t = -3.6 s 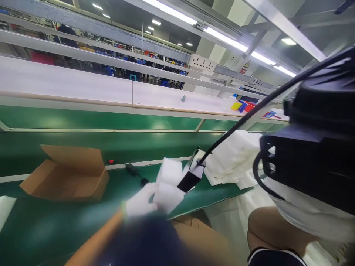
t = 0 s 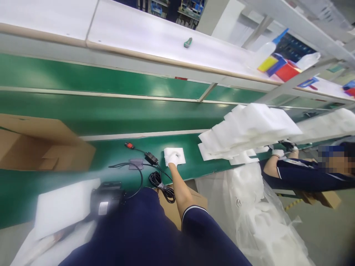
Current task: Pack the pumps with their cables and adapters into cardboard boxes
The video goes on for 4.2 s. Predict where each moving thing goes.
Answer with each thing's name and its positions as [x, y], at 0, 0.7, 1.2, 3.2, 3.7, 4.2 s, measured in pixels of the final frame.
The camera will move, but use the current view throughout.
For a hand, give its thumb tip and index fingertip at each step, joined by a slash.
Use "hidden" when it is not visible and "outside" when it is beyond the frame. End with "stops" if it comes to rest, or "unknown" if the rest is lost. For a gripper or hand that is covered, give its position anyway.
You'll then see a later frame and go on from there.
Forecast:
black pump: hidden hidden outside [71, 170] [61, 163] hidden
large white foam end cap: hidden hidden outside [49, 181] [42, 165] [52, 168]
small white foam end cap: [176, 156] [67, 174] [22, 219] hidden [76, 158] [90, 164]
right hand: [167, 153]/[173, 150] [56, 200]/[68, 179] [18, 223]/[34, 219] unknown

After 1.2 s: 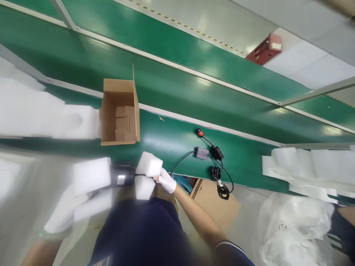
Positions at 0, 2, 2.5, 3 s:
black pump: [121, 176] [161, 142] [172, 139] hidden
large white foam end cap: [90, 188] [148, 146] [164, 137] [162, 140]
small white foam end cap: [148, 174] hidden [180, 137] [179, 144]
left hand: [94, 187]/[94, 179] [150, 147]/[147, 140] [170, 156]/[173, 134] [176, 148]/[178, 137]

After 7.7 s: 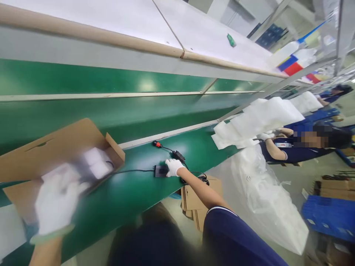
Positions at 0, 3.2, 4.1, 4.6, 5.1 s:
coiled black cable: [200, 180] [142, 180] [144, 183] [146, 217] [87, 213]
black power adapter with red plug: [179, 157] [125, 180] [150, 208] [187, 251] [112, 206]
right hand: [165, 176]/[163, 163] [137, 176]/[141, 171] [154, 194]/[157, 191] [166, 250]/[156, 211] [122, 184]/[113, 157]

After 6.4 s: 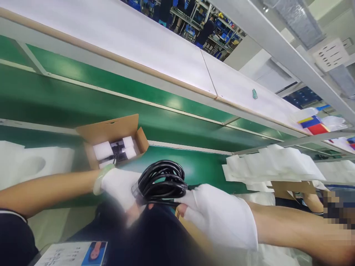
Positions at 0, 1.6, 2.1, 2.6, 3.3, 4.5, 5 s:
coiled black cable: [158, 185] [158, 185] [154, 168] [153, 169] [138, 155] [134, 150] [135, 155]
black power adapter with red plug: hidden hidden [160, 183] [157, 192] [129, 181] [122, 169] [122, 169]
left hand: [137, 225]/[149, 214] [144, 209]/[154, 196] [140, 190]/[147, 172] [138, 176]/[142, 162] [132, 158]/[132, 156] unknown
right hand: [183, 211]/[184, 218] [198, 206]/[189, 173] [173, 162]/[166, 163] [159, 172]/[164, 169] [141, 148]/[142, 143] [128, 143]/[126, 141] [129, 145]/[126, 142]

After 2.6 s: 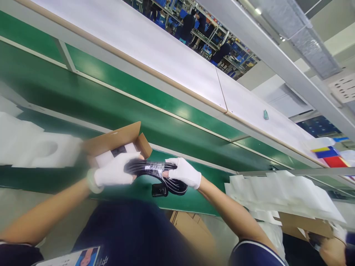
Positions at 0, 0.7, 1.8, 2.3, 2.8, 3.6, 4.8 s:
coiled black cable: [155, 171] [142, 155] [139, 151] [139, 156] [139, 157] [139, 159] [138, 153]
black power adapter with red plug: [159, 190] [131, 177] [127, 165] [127, 165] [127, 165] [127, 165] [117, 157]
left hand: [140, 174]/[146, 161] [136, 157]/[136, 156] unknown
right hand: [161, 174]/[165, 172] [146, 149]/[148, 144] [134, 143]/[132, 140] [135, 144]/[132, 141] [138, 144]/[137, 139] [141, 161]/[136, 146] [137, 159]/[136, 153]

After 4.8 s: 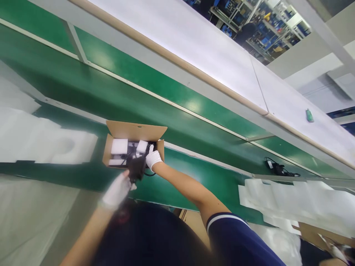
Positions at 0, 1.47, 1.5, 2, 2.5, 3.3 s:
coiled black cable: [151, 153] [159, 152] stops
black power adapter with red plug: [136, 167] [142, 146] [142, 146] [148, 151] [146, 162] [147, 170]
left hand: [130, 171]/[135, 172] [141, 152]/[136, 149] [141, 153]/[135, 149] [142, 154]/[136, 156] [140, 165]/[138, 163] [123, 184]/[124, 177]
right hand: [150, 160]/[149, 154] [143, 168]/[144, 156] [143, 168]/[144, 156] [146, 171]/[148, 163] [141, 162]/[138, 152] [144, 167]/[142, 157]

